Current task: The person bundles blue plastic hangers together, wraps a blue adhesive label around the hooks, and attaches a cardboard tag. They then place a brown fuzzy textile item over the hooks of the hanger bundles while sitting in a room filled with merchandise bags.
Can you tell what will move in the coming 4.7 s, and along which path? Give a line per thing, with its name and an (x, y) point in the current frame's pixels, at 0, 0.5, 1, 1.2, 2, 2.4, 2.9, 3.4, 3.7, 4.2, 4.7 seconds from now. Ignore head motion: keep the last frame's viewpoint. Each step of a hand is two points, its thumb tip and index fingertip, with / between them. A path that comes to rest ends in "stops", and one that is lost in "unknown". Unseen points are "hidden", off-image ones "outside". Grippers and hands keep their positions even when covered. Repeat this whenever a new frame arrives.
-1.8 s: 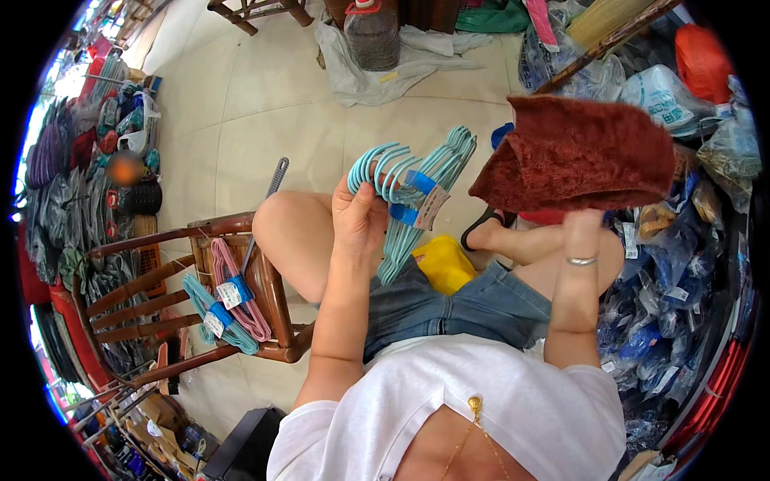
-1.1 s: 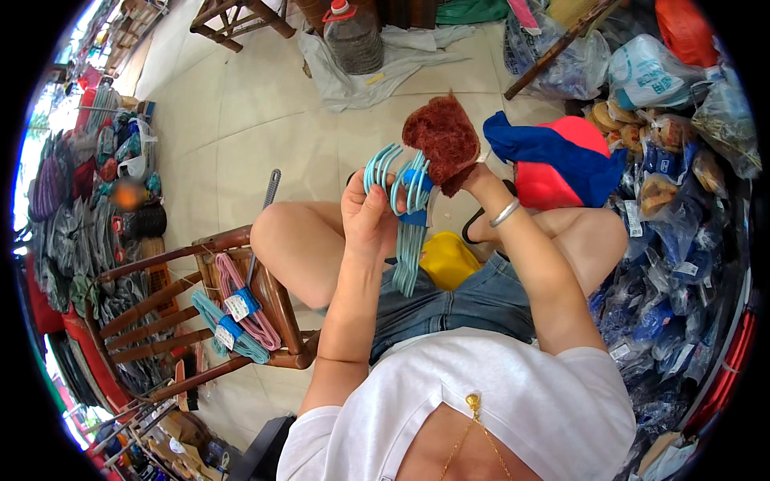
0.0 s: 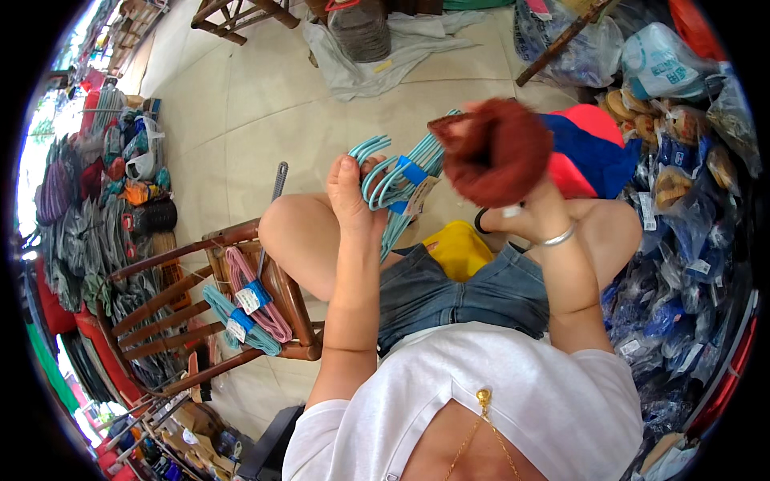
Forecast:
bundle of light blue hangers: (405, 180) (416, 186) (441, 215) (441, 205) (450, 192) (445, 188) (445, 209) (465, 218) (458, 262) (421, 170) (383, 162)
brown fuzzy cloth: (497, 152) (497, 137) (435, 149) (451, 130) (476, 134) (474, 132) (465, 148) (479, 132) (453, 126) (519, 108) (418, 195)
left hand: (340, 159)/(363, 170) (327, 181)/(354, 187) (430, 244)/(424, 234) (450, 258)/(434, 253) (442, 219)/(425, 206) (449, 187)/(462, 181) (448, 171)/(457, 155) (423, 214)/(442, 146) (455, 226)/(493, 224) (365, 137)/(364, 135) (393, 141)/(381, 133)
right hand: (469, 155)/(457, 132) (509, 89)/(478, 86) (443, 118)/(446, 110) (460, 97)/(448, 103) (493, 103)/(484, 104) (504, 141)/(482, 137) (498, 174)/(476, 166) (487, 106)/(479, 110) (457, 99)/(451, 102) (561, 82)/(528, 76) (410, 169)/(405, 148)

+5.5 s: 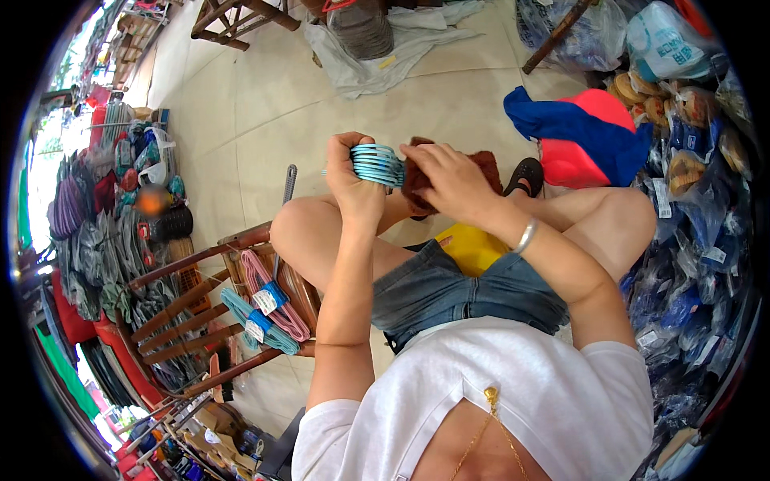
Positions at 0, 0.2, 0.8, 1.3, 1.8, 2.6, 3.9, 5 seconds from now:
bundle of light blue hangers: (378, 165) (374, 165) (384, 174) (356, 181) (400, 176) (428, 150) (403, 161) (449, 163)
brown fuzzy cloth: (448, 178) (422, 181) (447, 165) (469, 156) (471, 144) (472, 164) (578, 168) (502, 161)
left hand: (375, 147)/(365, 140) (377, 149)/(364, 142) (355, 154)/(353, 157) (347, 167)/(342, 167) (376, 167)/(367, 168) (341, 168)/(332, 167) (335, 166)/(332, 166) (448, 206)/(446, 199)
right hand: (425, 180)/(414, 151) (420, 166)/(418, 151) (444, 132)/(444, 117) (408, 228)/(405, 159) (460, 177)/(447, 139) (484, 154)/(475, 140) (568, 161)/(547, 137) (467, 173)/(466, 144)

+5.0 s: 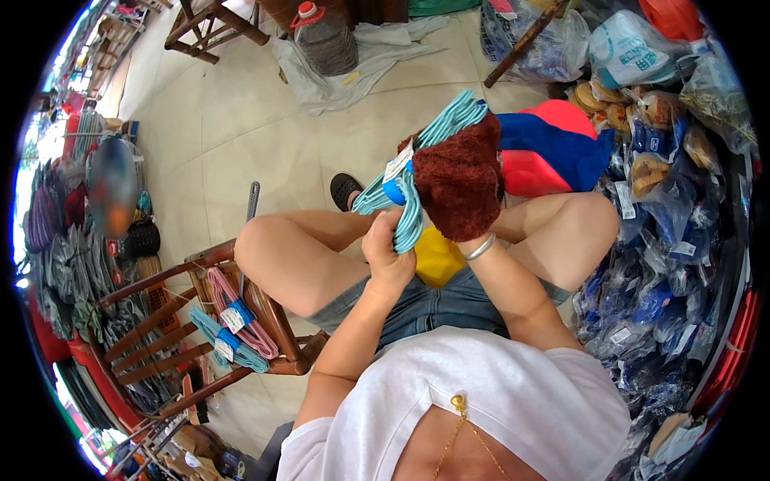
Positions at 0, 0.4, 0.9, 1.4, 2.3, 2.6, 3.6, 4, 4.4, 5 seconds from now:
bundle of light blue hangers: (407, 178) (404, 191) (422, 204) (413, 206) (412, 202) (417, 204) (425, 175) (431, 169) (414, 154) (420, 143)
brown fuzzy cloth: (460, 174) (470, 157) (490, 144) (483, 150) (480, 164) (495, 160) (494, 167) (499, 164) (495, 176) (451, 204)
left hand: (406, 220)/(404, 213) (404, 243)/(404, 238) (415, 250)/(416, 243) (413, 242)/(412, 229) (382, 238)/(372, 227) (381, 236)/(366, 223) (349, 230)/(369, 214) (368, 214)/(374, 203) (390, 221)/(381, 195) (403, 235)/(379, 204)
right hand: (426, 187)/(424, 159) (444, 162)/(441, 137) (469, 139)/(467, 123) (462, 152)/(460, 133) (447, 166)/(453, 132) (475, 148)/(461, 126) (458, 171)/(465, 135) (465, 159)/(472, 124) (470, 185)/(469, 161) (430, 204)/(410, 182)

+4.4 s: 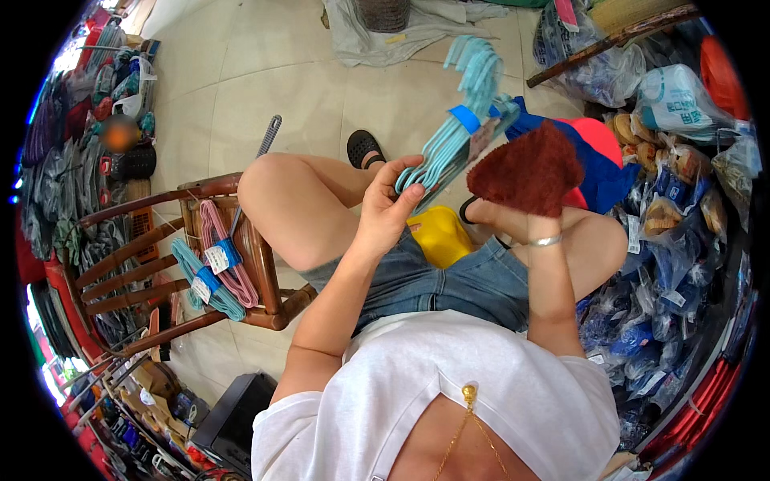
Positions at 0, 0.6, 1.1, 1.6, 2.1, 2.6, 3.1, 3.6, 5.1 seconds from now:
bundle of light blue hangers: (464, 126) (470, 118) (432, 154) (424, 155) (410, 141) (414, 153) (414, 159) (413, 148) (444, 149)
brown fuzzy cloth: (529, 172) (485, 186) (482, 206) (482, 204) (511, 184) (487, 197) (498, 196) (506, 177) (520, 169)
left hand: (424, 188)/(417, 159) (430, 206)/(415, 167) (432, 120)/(439, 86) (426, 109)/(431, 102) (393, 90)/(403, 85) (417, 86)/(421, 88) (421, 77)/(421, 90) (373, 73)/(382, 90) (423, 184)/(423, 163)
right hand: (502, 173)/(508, 150) (464, 181)/(450, 153) (468, 188)/(455, 177) (477, 177)/(451, 171) (476, 199)/(464, 166) (455, 208)/(446, 189) (467, 208)/(462, 173) (472, 194)/(473, 153) (481, 182)/(478, 147)

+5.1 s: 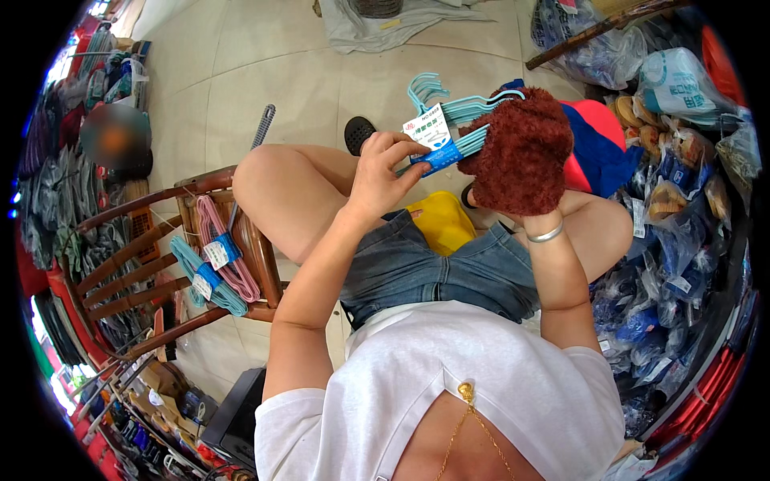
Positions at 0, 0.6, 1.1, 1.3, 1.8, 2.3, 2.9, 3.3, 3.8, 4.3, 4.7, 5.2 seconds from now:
bundle of light blue hangers: (443, 132) (432, 163) (435, 147) (452, 160) (488, 182) (467, 167) (471, 177) (457, 188) (463, 192) (451, 204) (438, 208) (440, 204)
brown fuzzy cloth: (522, 150) (518, 161) (500, 186) (505, 179) (525, 145) (504, 161) (518, 151) (512, 151) (531, 124) (512, 133) (495, 132) (501, 146)
left hand: (422, 168)/(422, 147) (397, 110)/(399, 116) (401, 112)/(385, 108) (463, 177)/(444, 169) (503, 241)/(486, 249) (474, 197)/(464, 197) (427, 198)/(430, 169) (472, 174)/(467, 168) (475, 177)/(469, 168) (471, 175)/(472, 172) (463, 161)/(469, 163) (467, 166)/(468, 169)
right hand: (483, 164)/(478, 129) (475, 167)/(484, 128) (449, 176)/(451, 131) (464, 164)/(471, 119) (525, 146)/(516, 118) (504, 115)/(485, 113) (509, 119)/(488, 103) (483, 145)/(477, 119) (508, 126)/(511, 94) (487, 137)/(491, 104) (471, 150)/(474, 119) (511, 116)/(473, 102)

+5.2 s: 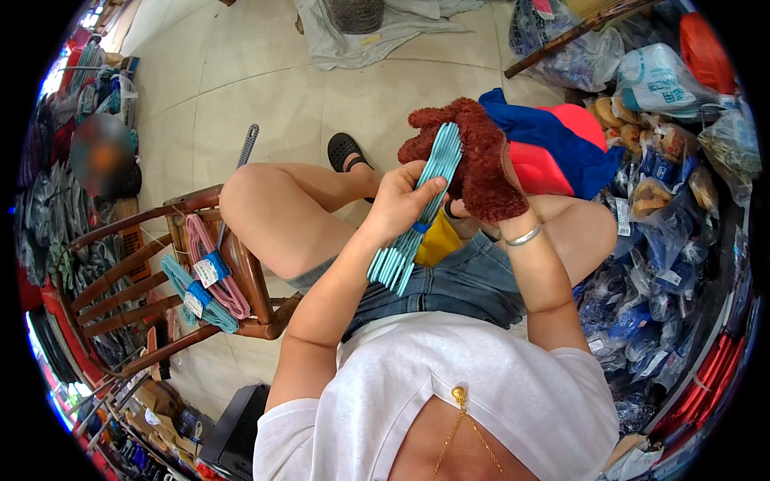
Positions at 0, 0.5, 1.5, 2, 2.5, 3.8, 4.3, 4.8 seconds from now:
bundle of light blue hangers: (420, 216) (413, 232) (410, 235) (418, 218) (405, 251) (422, 190) (413, 145) (425, 176)
brown fuzzy cloth: (475, 156) (468, 137) (460, 151) (475, 146) (462, 141) (514, 120) (429, 173) (503, 153)
left hand: (445, 178)/(445, 181) (444, 169)/(451, 164) (443, 172)/(451, 161) (446, 172)/(451, 172) (446, 176)/(453, 172) (422, 142)/(443, 153) (401, 113)/(420, 112) (391, 115)/(416, 105)
right hand: (483, 127)/(447, 115) (447, 148)/(447, 131) (446, 154)/(444, 131) (472, 118)/(462, 106) (449, 137)/(453, 121) (563, 116)/(530, 91) (442, 209)/(436, 185) (566, 152)/(520, 122)

